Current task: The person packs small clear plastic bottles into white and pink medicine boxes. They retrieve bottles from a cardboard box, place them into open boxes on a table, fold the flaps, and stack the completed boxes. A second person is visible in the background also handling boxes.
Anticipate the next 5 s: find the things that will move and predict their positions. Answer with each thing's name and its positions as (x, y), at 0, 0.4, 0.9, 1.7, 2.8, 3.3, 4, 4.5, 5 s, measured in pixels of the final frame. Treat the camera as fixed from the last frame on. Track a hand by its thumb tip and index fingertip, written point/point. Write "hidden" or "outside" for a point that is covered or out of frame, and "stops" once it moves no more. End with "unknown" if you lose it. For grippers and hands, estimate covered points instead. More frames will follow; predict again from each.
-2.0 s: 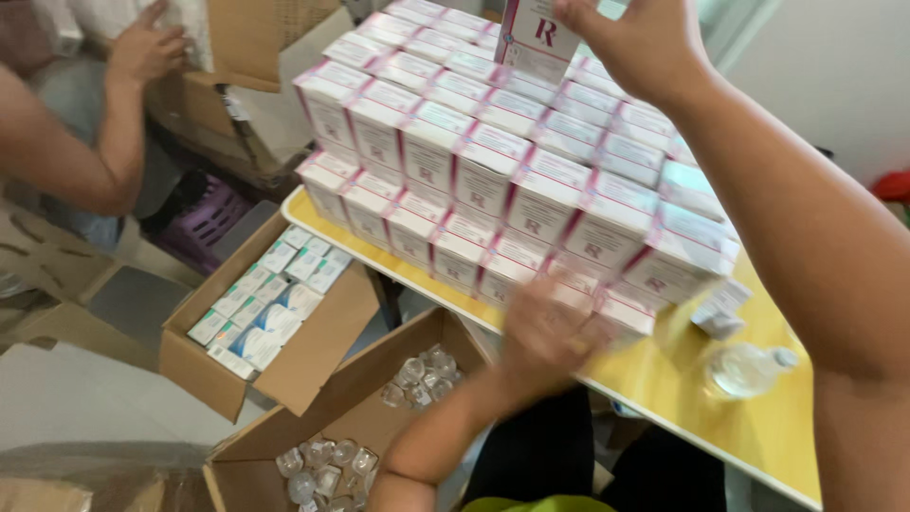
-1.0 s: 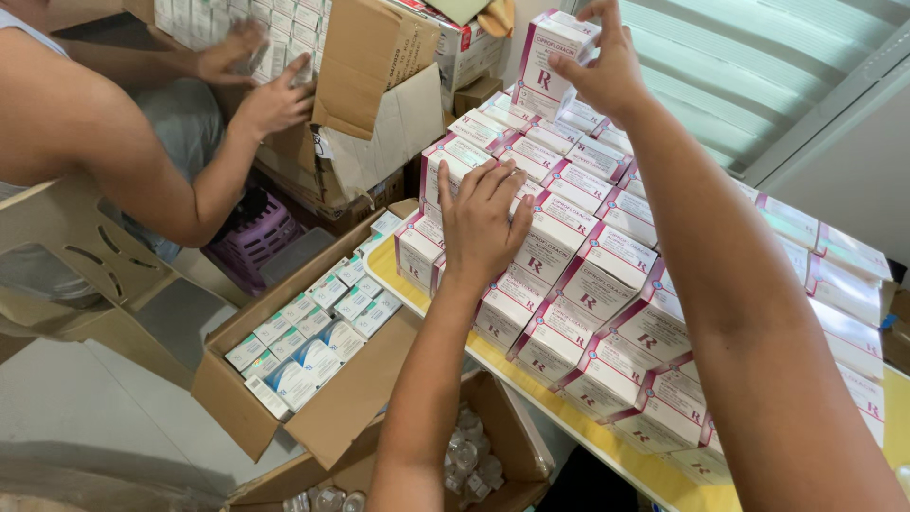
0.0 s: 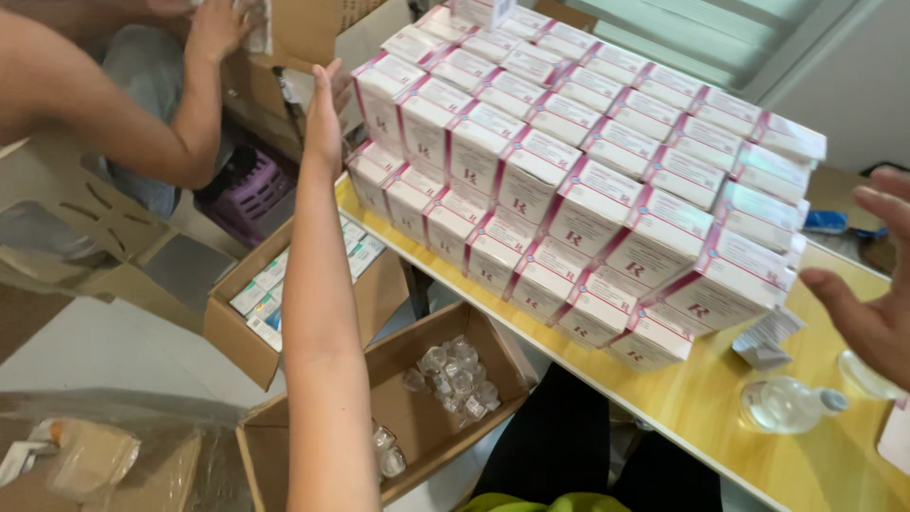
left hand: (314, 71)/(338, 60) (413, 119)/(380, 64) (410, 124)/(349, 63) (670, 327)/(689, 260) (665, 320)/(696, 263) (569, 254)/(585, 182) (505, 227)/(509, 141) (496, 206)/(493, 131) (425, 138)/(366, 95)
right hand: (788, 275)/(856, 190) (697, 336)/(752, 262) (742, 338)/(792, 269) (779, 163)/(772, 149) (790, 151)/(802, 126) (786, 180)/(824, 132) (806, 162)/(808, 136) (811, 146)/(794, 139) (810, 149)/(798, 141)

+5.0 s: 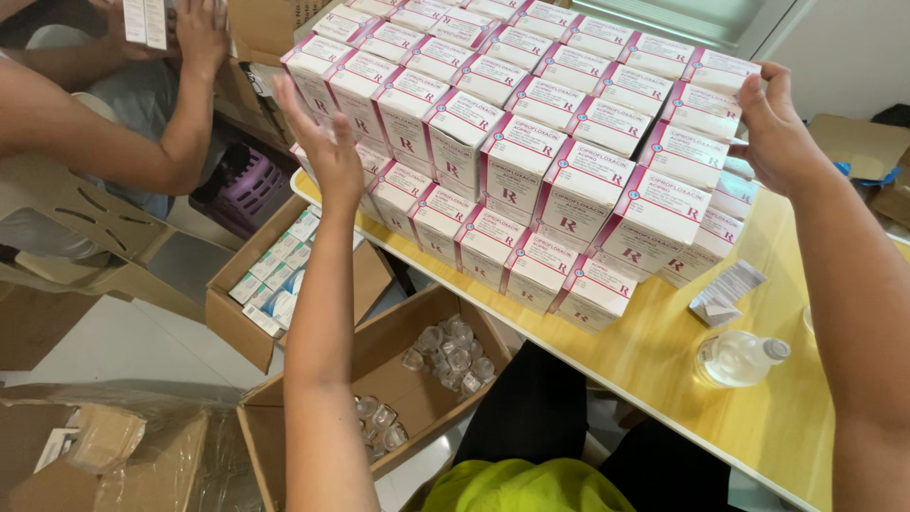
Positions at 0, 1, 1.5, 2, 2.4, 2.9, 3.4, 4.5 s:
folded paper leaflet: (727, 293) (727, 293) (727, 293) (727, 293) (751, 276) (871, 329) (732, 389) (741, 403)
small clear plastic bottle: (738, 358) (738, 358) (738, 358) (738, 358) (738, 358) (742, 361) (746, 364) (777, 391)
left hand: (356, 114)/(291, 78) (364, 130)/(313, 91) (395, 148)/(348, 91) (716, 336)/(762, 288) (719, 301)/(737, 296) (783, 381)/(834, 356) (719, 395)/(743, 305) (720, 436)/(714, 339)
right hand: (751, 76)/(747, 70) (755, 70)/(748, 64) (766, 105)/(785, 67) (865, 323)/(866, 284) (899, 417)/(894, 378) (841, 366)/(854, 325) (752, 389)/(773, 343) (723, 388)/(806, 359)

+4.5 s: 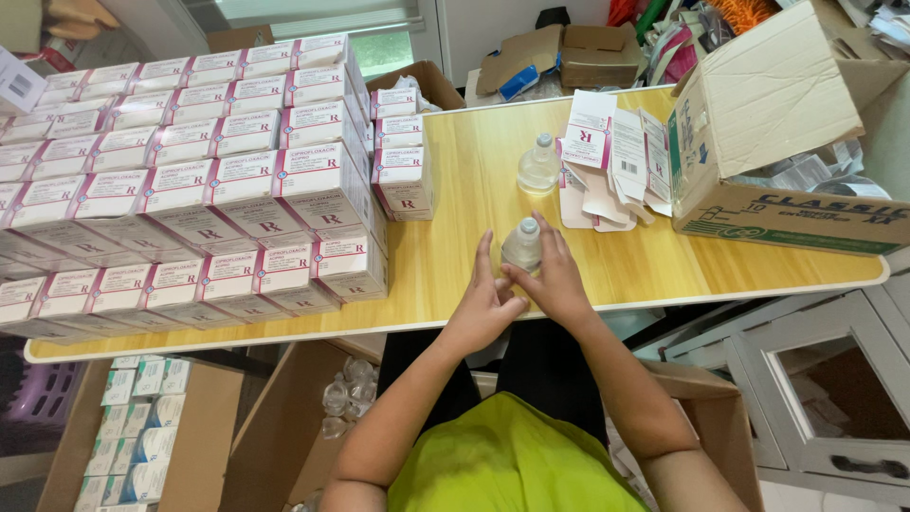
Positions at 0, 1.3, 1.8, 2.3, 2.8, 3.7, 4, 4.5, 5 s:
folded paper leaflet: (515, 270) (649, 265) stops
small clear plastic bottle: (522, 246) (672, 250) stops
white and pink medicine box: (587, 131) (545, 172) (523, 274) (514, 212) (486, 243) (491, 267) (487, 268) (479, 235) (500, 221)
left hand: (520, 302)/(485, 237) (493, 177)/(491, 165) (479, 234)/(464, 179) (513, 265)/(481, 210) (486, 250)/(468, 210) (502, 265)/(466, 216) (497, 267)/(459, 227) (442, 208)/(475, 199) (519, 277)/(456, 221)
right hand: (504, 267)/(535, 212) (628, 279)/(721, 227) (535, 321)/(519, 211) (493, 252)/(552, 185) (511, 230)/(505, 190) (505, 241)/(501, 230) (509, 252)/(503, 240) (532, 291)/(536, 218) (507, 264)/(533, 203)

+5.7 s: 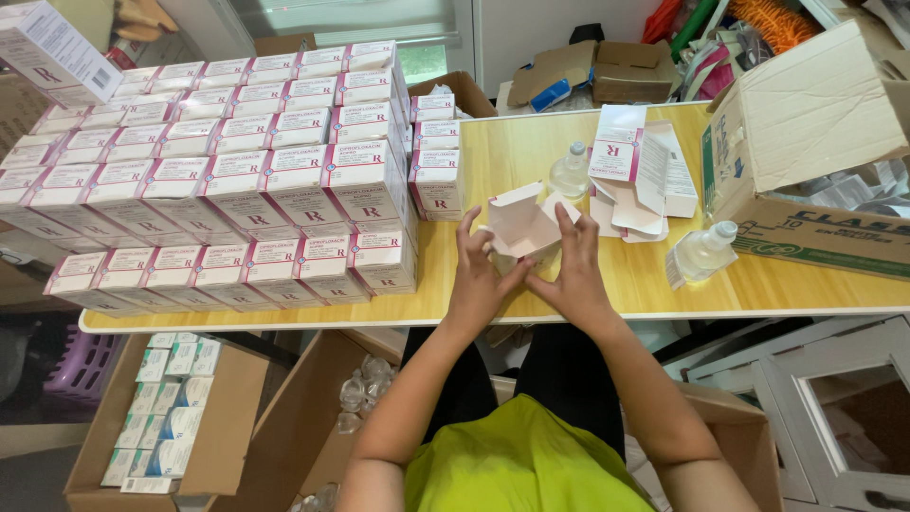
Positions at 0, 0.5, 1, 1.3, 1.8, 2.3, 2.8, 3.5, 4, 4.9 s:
folded paper leaflet: (675, 267) (675, 267) (675, 267) (681, 257) (630, 271) (540, 253) (545, 303) (548, 261) (565, 240) (553, 276)
small clear plastic bottle: (705, 250) (705, 250) (705, 250) (706, 248) (668, 267) (569, 260) (579, 301) (580, 262) (598, 258) (583, 292)
white and pink medicine box: (525, 232) (507, 228) (509, 222) (510, 225) (545, 236) (531, 265) (546, 270) (538, 268) (542, 262) (543, 275)
left hand: (531, 259)/(493, 224) (542, 259)/(477, 207) (533, 252)/(479, 207) (535, 254)/(480, 208) (552, 271)/(516, 210) (539, 295)/(542, 222) (529, 307)/(557, 238) (534, 301)/(556, 228) (536, 296)/(548, 224) (535, 308)/(556, 238)
right hand: (523, 274)/(562, 202) (528, 298)/(536, 232) (658, 271)/(759, 232) (673, 271)/(730, 233) (645, 296)/(672, 241) (567, 285)/(576, 228) (590, 326)/(570, 270) (585, 292)/(579, 232) (580, 281)/(607, 230) (598, 313)/(570, 258)

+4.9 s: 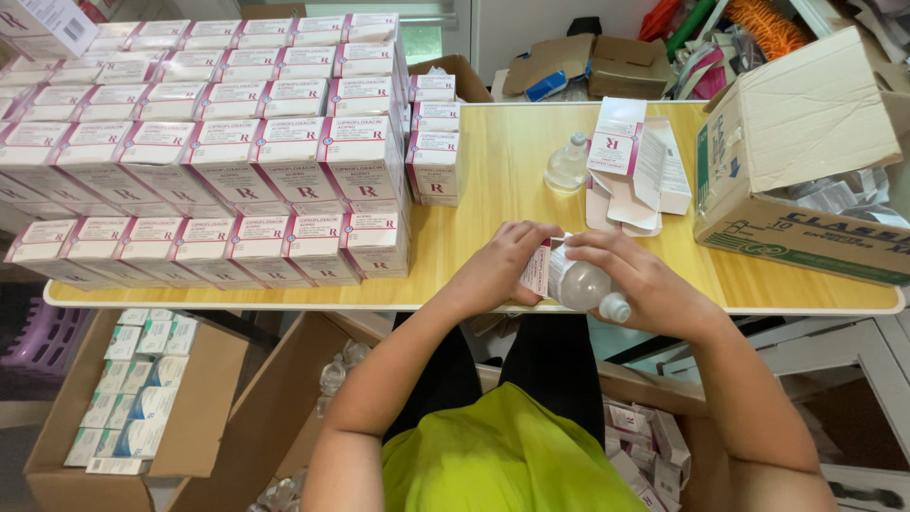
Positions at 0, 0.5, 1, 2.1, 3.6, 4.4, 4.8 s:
white and pink medicine box: (43, 26) (43, 26) (43, 26) (43, 26) hidden hidden outside
small clear plastic bottle: (589, 287) (579, 285) (575, 286) (509, 249) hidden hidden hidden
white and pink medicine box: (542, 269) (542, 278) (547, 281) (514, 247) (530, 231) (288, 15) outside
left hand: (531, 302)/(557, 232) (529, 309)/(560, 240) (529, 312)/(562, 244) (518, 283)/(499, 216) (540, 261)/(504, 218) (76, 45)/outside (67, 2)/outside
right hand: (596, 309)/(572, 252) (595, 302)/(564, 253) (579, 290)/(558, 262) (563, 256)/(563, 209) (518, 270)/(516, 231) (303, 15)/outside outside

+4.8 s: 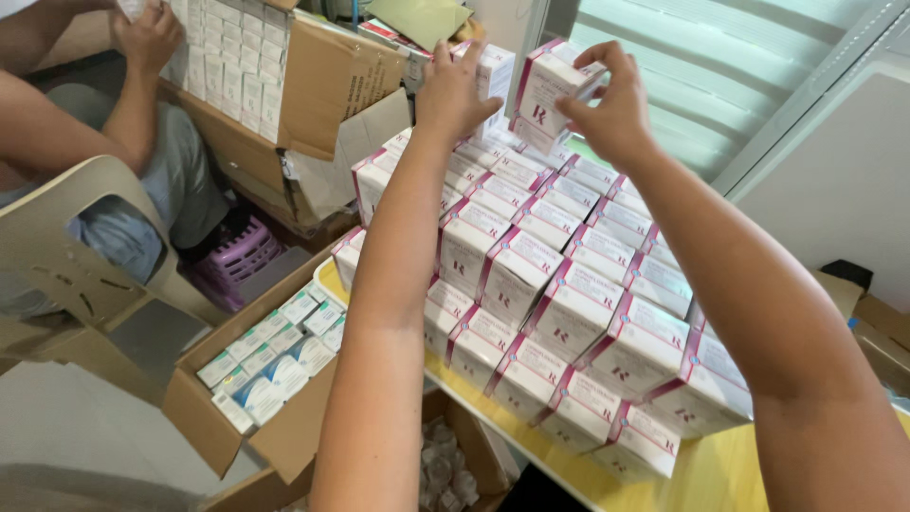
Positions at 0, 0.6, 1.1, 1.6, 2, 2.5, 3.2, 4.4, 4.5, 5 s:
white and pink medicine box: (486, 82) (479, 80) (477, 71) (496, 106) stops
white and pink medicine box: (555, 90) (527, 95) (520, 88) (520, 115) stops
left hand: (493, 106)/(481, 33) (488, 99)/(477, 38) (465, 104)/(459, 18) (818, 315)/outside outside outside outside/(811, 456) outside outside outside
right hand: (559, 106)/(580, 71) (528, 101)/(547, 70) (534, 130)/(551, 57) outside outside outside outside outside outside outside

